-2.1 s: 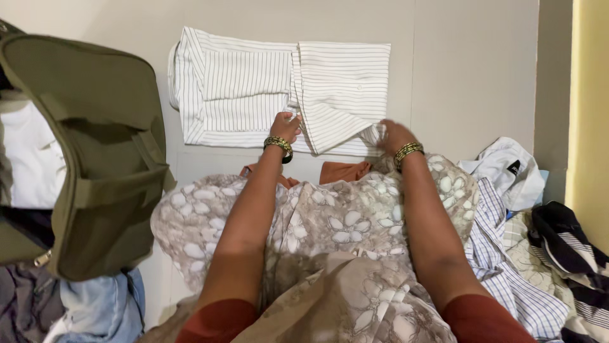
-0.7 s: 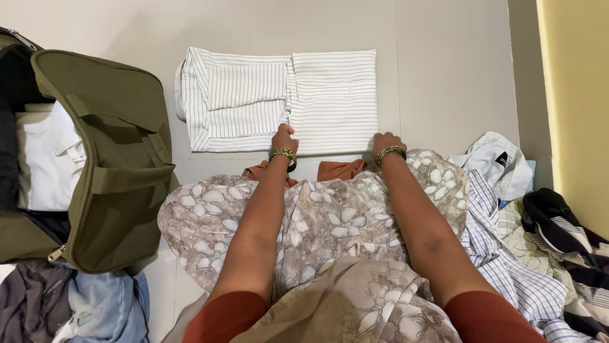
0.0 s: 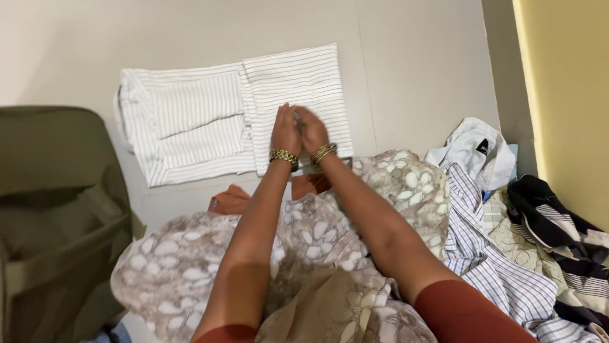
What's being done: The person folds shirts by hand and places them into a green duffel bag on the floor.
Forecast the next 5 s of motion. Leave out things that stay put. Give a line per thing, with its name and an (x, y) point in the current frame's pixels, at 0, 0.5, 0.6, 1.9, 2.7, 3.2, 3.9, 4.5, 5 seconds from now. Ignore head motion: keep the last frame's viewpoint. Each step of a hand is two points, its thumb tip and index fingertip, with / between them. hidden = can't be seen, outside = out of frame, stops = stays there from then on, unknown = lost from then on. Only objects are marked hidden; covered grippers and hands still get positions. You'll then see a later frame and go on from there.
left hand: (292, 121)/(292, 107) (293, 131)/(278, 109) (289, 130)/(274, 110) (289, 119)/(280, 106) (287, 87)/(280, 62) (279, 82)/(263, 61) (273, 73)/(253, 54) (291, 80)/(278, 56) (291, 105)/(280, 81)
right hand: (303, 122)/(298, 109) (305, 123)/(314, 102) (315, 121)/(325, 100) (320, 106)/(328, 92) (285, 83)/(287, 64) (325, 73)/(332, 55) (315, 64)/(327, 43) (292, 71)/(302, 50) (300, 102)/(304, 81)

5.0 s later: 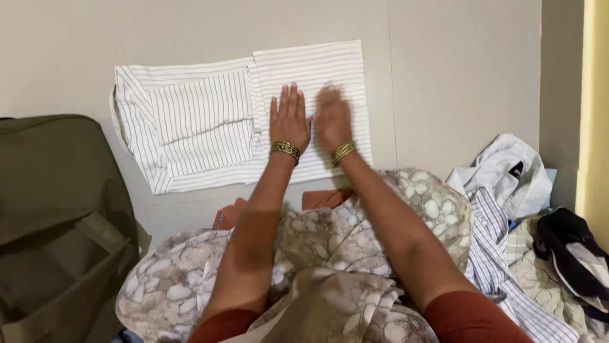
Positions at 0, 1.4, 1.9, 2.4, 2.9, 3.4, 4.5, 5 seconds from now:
white pinstriped shirt: (244, 118) (272, 141) (285, 145) (285, 136) (286, 131) (279, 125) stops
left hand: (307, 114)/(296, 87) (281, 195)/(278, 170) (292, 195)/(290, 186) (305, 171)/(302, 161) (297, 148)/(298, 142) (300, 145)/(294, 140) (300, 129)/(302, 121) (327, 143)/(322, 117)
right hand: (316, 110)/(321, 87) (386, 135)/(394, 137) (345, 170)/(344, 162) (334, 168)/(334, 161) (316, 153)/(300, 147) (307, 143)/(306, 141) (328, 138)/(317, 133) (328, 142)/(333, 120)

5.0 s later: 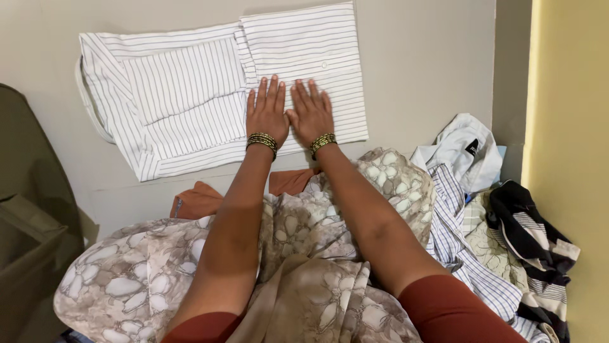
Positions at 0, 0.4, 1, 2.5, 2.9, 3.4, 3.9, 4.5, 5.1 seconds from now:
white pinstriped shirt: (230, 92) (230, 92) (230, 92) (230, 92) (258, 106) (299, 108) (265, 96) (258, 93) (256, 100)
left hand: (288, 110)/(281, 82) (288, 112)/(271, 88) (298, 110)/(288, 96) (258, 59)/(237, 28) (176, 164)/(159, 137) (209, 144)/(195, 123) (207, 114)/(203, 100) (251, 155)/(240, 139) (256, 173)/(258, 153)
right hand: (289, 109)/(293, 87) (344, 100)/(366, 87) (341, 93)/(354, 82) (350, 60)/(368, 45) (352, 100)/(360, 98) (362, 69)/(378, 50) (205, 117)/(200, 97) (278, 157)/(277, 154) (292, 179)/(290, 162)

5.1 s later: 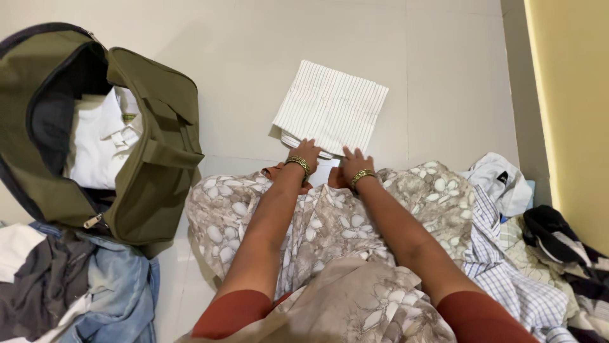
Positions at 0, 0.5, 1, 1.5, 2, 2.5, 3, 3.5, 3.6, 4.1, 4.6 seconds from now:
white pinstriped shirt: (331, 110) (345, 115) (337, 117) stops
left hand: (317, 163)/(321, 150) (319, 162)/(321, 153) (323, 146)/(315, 148) (333, 94)/(328, 76) (326, 79)/(321, 65) (322, 80)/(308, 64) (329, 90)/(320, 74) (318, 97)/(305, 83) (318, 102)/(306, 88) (327, 126)/(316, 110) (338, 144)/(328, 124)
right hand: (343, 173)/(343, 162) (350, 151)/(348, 140) (345, 145)/(342, 142) (330, 81)/(332, 71) (325, 80)/(329, 68) (332, 78)/(346, 63) (329, 90)/(333, 74) (365, 99)/(378, 86) (366, 109)/(379, 97) (356, 124)/(365, 110) (342, 152)/(348, 135)

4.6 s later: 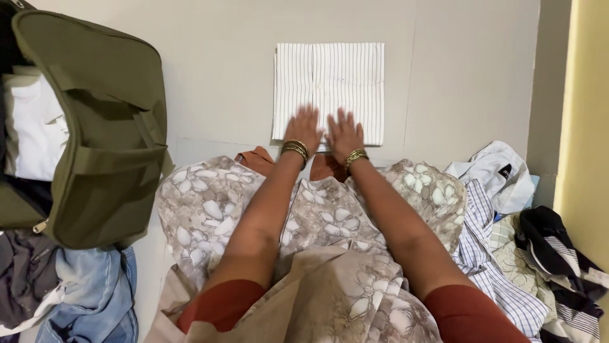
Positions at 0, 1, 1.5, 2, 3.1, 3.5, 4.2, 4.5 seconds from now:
left hand: (321, 126)/(311, 103) (305, 134)/(312, 122) (305, 123)/(307, 115) (294, 135)/(299, 124) (286, 86)/(277, 79) (285, 88)/(279, 83) (275, 66)/(273, 59) (279, 72)/(271, 65)
right hand: (327, 134)/(334, 115) (324, 139)/(332, 118) (345, 137)/(347, 115) (351, 133)/(347, 126) (372, 90)/(381, 76) (369, 101)/(374, 98) (380, 67)/(384, 66) (379, 74)/(381, 69)

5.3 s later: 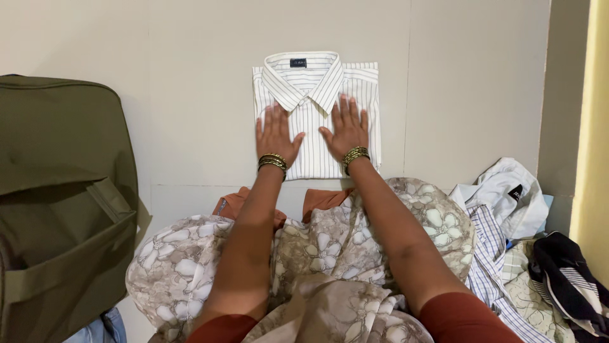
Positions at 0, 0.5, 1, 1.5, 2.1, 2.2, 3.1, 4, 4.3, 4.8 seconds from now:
white pinstriped shirt: (317, 118) (317, 118) (317, 118) (317, 118) (317, 118) (317, 118) (334, 124) (266, 144) (77, 250) outside
left hand: (303, 131)/(281, 108) (298, 125)/(290, 108) (288, 104)/(273, 82) (286, 111)/(268, 90) (313, 161)/(299, 138) (309, 162)/(295, 140) (293, 142)/(263, 123) (235, 175)/(210, 150) outside outside
right hand: (321, 126)/(336, 102) (318, 122)/(325, 107) (340, 97)/(338, 81) (361, 104)/(382, 82) (325, 154)/(334, 133) (335, 153)/(345, 131) (373, 132)/(395, 116) (287, 157)/(285, 137) (146, 245)/(131, 178) (7, 223)/outside

